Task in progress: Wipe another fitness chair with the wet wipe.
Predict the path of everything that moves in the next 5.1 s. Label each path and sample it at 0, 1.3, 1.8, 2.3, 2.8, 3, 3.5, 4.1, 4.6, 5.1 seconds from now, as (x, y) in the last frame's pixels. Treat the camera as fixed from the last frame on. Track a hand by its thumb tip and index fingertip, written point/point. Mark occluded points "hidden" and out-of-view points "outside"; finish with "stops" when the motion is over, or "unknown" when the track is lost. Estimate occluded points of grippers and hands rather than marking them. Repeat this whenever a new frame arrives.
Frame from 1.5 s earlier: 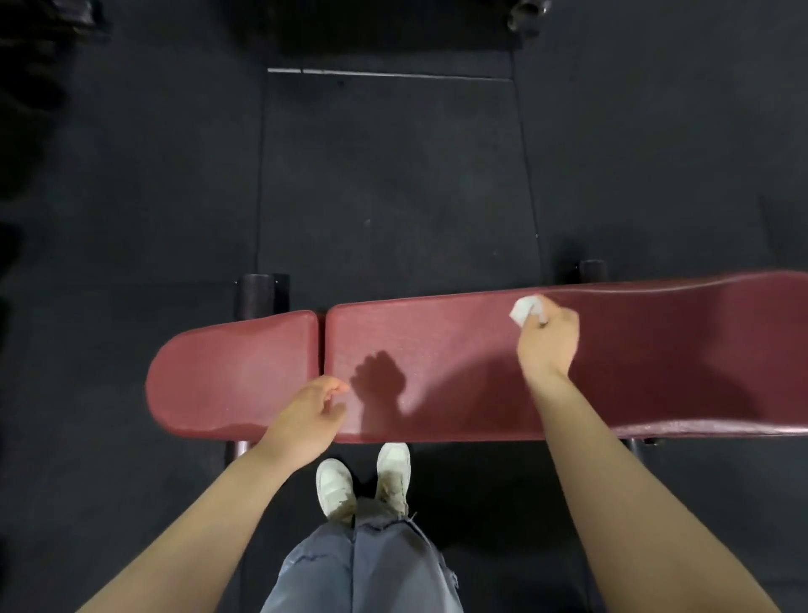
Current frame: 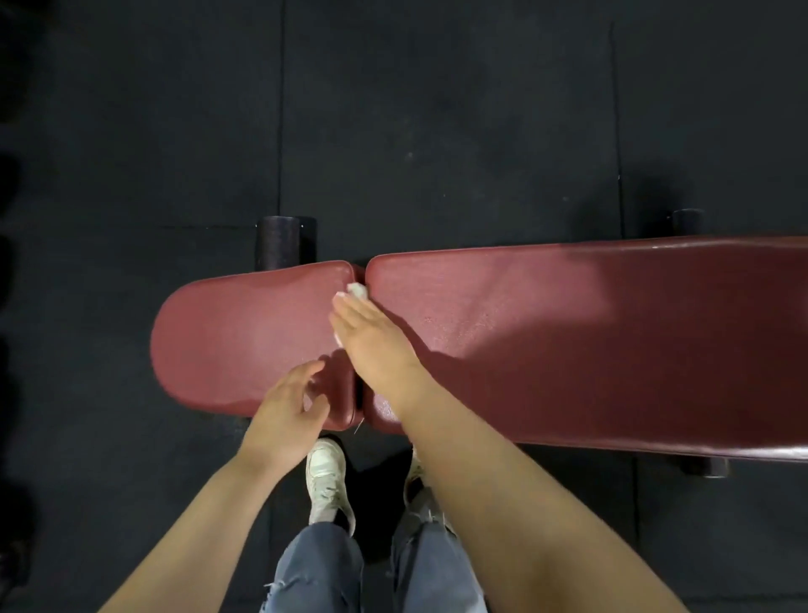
white wet wipe: (355, 296) (372, 372) (466, 348) (596, 397) (690, 430) (561, 399) (542, 437) (662, 435) (615, 285) (609, 444)
left hand: (320, 394)/(322, 356) (323, 416)/(327, 377) (338, 434)/(344, 395) (329, 454)/(337, 413) (329, 463)/(334, 420) (343, 462)/(347, 421) (376, 469)/(374, 426) (397, 479)/(384, 432) (403, 465)/(381, 415) (394, 461)/(371, 415)
right hand: (367, 316)/(358, 291) (401, 412)/(366, 391) (467, 392)/(459, 360) (579, 436)/(576, 406) (696, 471)/(673, 435) (552, 437)/(538, 407) (590, 470)/(554, 457) (671, 457)/(654, 438) (629, 284)/(620, 300) (631, 455)/(617, 459)

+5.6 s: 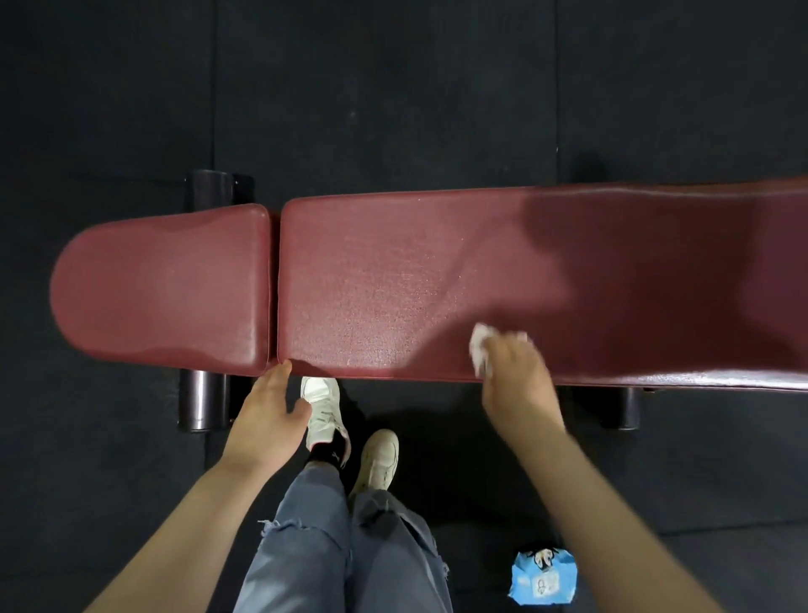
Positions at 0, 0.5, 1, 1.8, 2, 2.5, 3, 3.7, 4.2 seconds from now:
white wet wipe: (484, 346) (453, 267) (434, 180) (381, 327) (383, 331) (357, 354) (330, 361) (316, 207) (293, 218)
left hand: (301, 397)/(286, 357) (298, 406)/(282, 356) (306, 405)/(284, 355) (310, 398)/(287, 355) (306, 399)/(288, 353) (284, 405)/(274, 350) (289, 407)/(278, 358) (290, 408)/(278, 359) (276, 399)/(270, 357)
right hand: (507, 370)/(484, 365) (469, 279)/(459, 273) (459, 185)/(449, 169) (401, 340)/(386, 332) (387, 325)/(390, 331) (370, 346)/(369, 354) (341, 353)/(340, 360) (339, 205)/(336, 204) (309, 226)/(309, 234)

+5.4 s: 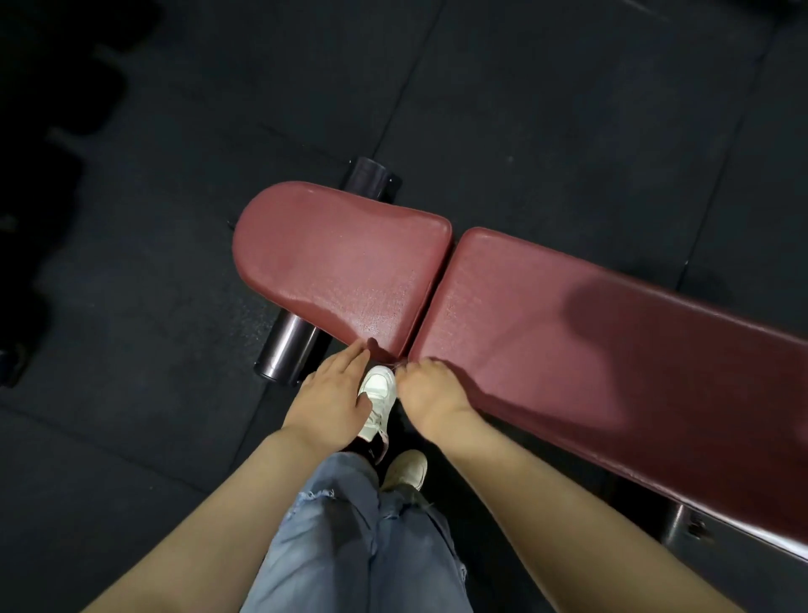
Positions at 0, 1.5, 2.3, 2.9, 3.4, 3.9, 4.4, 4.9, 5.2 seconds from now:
white wet wipe: hidden outside outside (94, 260) (378, 245) (242, 187) (276, 172) (403, 197) (303, 206)
left hand: (364, 391)/(367, 340) outside outside (99, 220)/(79, 218) (238, 225)/(255, 211) (235, 186)/(251, 190) (240, 186)/(260, 197) (229, 175)/(255, 194) (233, 180)/(263, 198)
right hand: (411, 380)/(405, 370) outside (24, 316)/(48, 295) (56, 255)/(138, 239) (386, 248)/(394, 248) (257, 207)/(250, 198) (290, 195)/(281, 190) (409, 216)/(425, 214) (300, 222)/(298, 199)

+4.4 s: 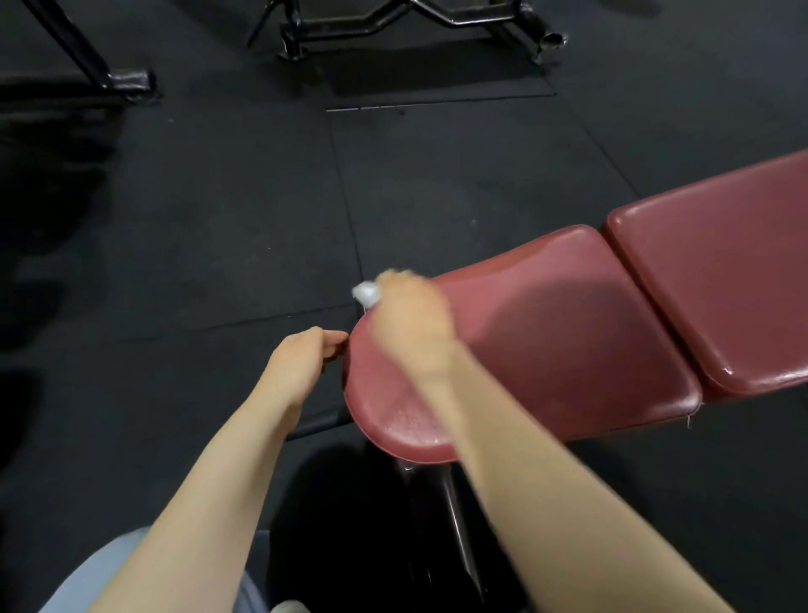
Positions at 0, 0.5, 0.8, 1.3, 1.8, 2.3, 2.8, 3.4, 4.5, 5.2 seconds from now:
white wet wipe: (366, 294) (503, 243) (436, 302) (383, 344) (350, 371) (352, 395) (371, 406) (394, 405) (394, 435) (396, 429)
left hand: (329, 340)/(357, 340) (305, 338)/(342, 345) (326, 332)/(364, 336) (322, 316)/(360, 339) (328, 318)/(360, 337) (319, 332)/(353, 329) (339, 330)/(361, 312) (373, 339)/(398, 309) (412, 319)/(432, 304) (421, 326)/(451, 309)
right hand: (395, 311)/(382, 311) (531, 251)/(538, 243) (446, 322)/(420, 301) (414, 369)/(389, 360) (380, 393)/(341, 376) (384, 432)/(352, 410) (411, 453)/(379, 434) (427, 444)/(400, 413) (418, 468)/(406, 455) (411, 455)/(403, 454)

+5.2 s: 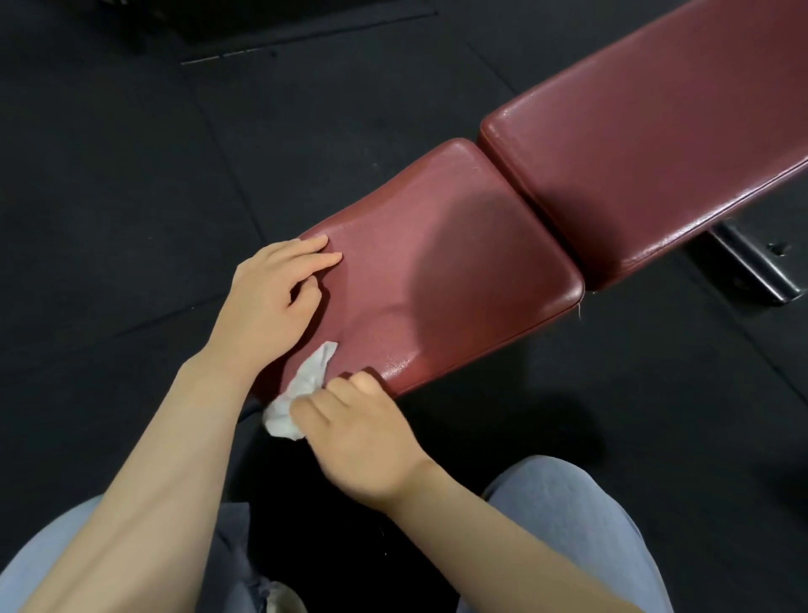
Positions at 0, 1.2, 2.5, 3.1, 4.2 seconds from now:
white wet wipe: (297, 396) (483, 199) (402, 162) (375, 183) (302, 215)
left hand: (306, 281)/(335, 256) (270, 286)/(282, 246) (256, 293)/(269, 253) (252, 300)/(269, 256) (256, 306)/(271, 257)
right hand: (317, 417)/(311, 418) (503, 204)/(509, 202) (423, 161)/(423, 155) (394, 182)/(394, 173) (323, 211)/(319, 205)

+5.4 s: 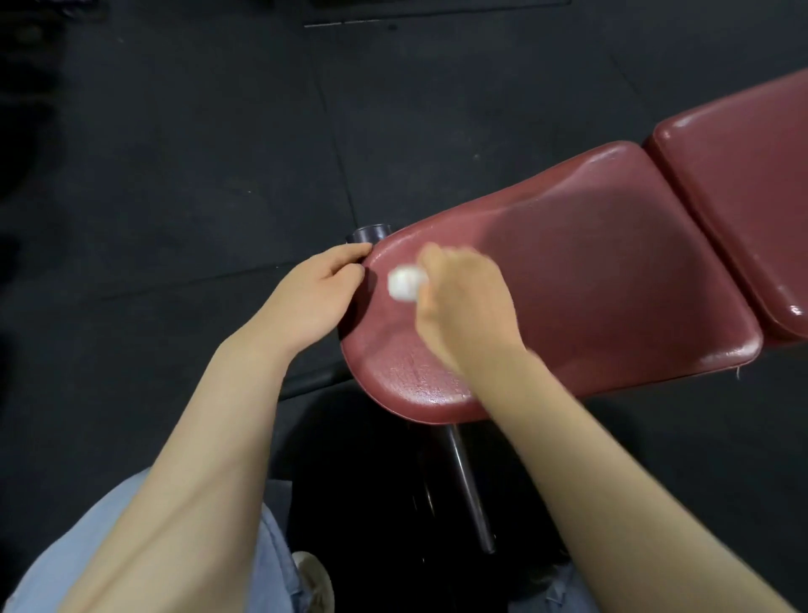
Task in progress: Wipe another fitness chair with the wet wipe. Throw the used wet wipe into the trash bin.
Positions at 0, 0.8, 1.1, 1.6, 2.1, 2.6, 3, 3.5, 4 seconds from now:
white wet wipe: (405, 283) (369, 222) (387, 323) (333, 234) (378, 369) (457, 421) (593, 413) outside hidden
left hand: (354, 264)/(376, 242) (327, 249)/(362, 271) (318, 245)/(353, 266) (306, 237)/(342, 256) (349, 245)/(362, 266) (370, 254)/(365, 222) (441, 322)/(444, 263) outside unknown
right hand: (437, 288)/(430, 282) (404, 230)/(394, 212) (430, 353)/(404, 334) (361, 245)/(351, 228) (397, 397)/(370, 393) (497, 459)/(469, 457) (630, 435)/(603, 419) unknown

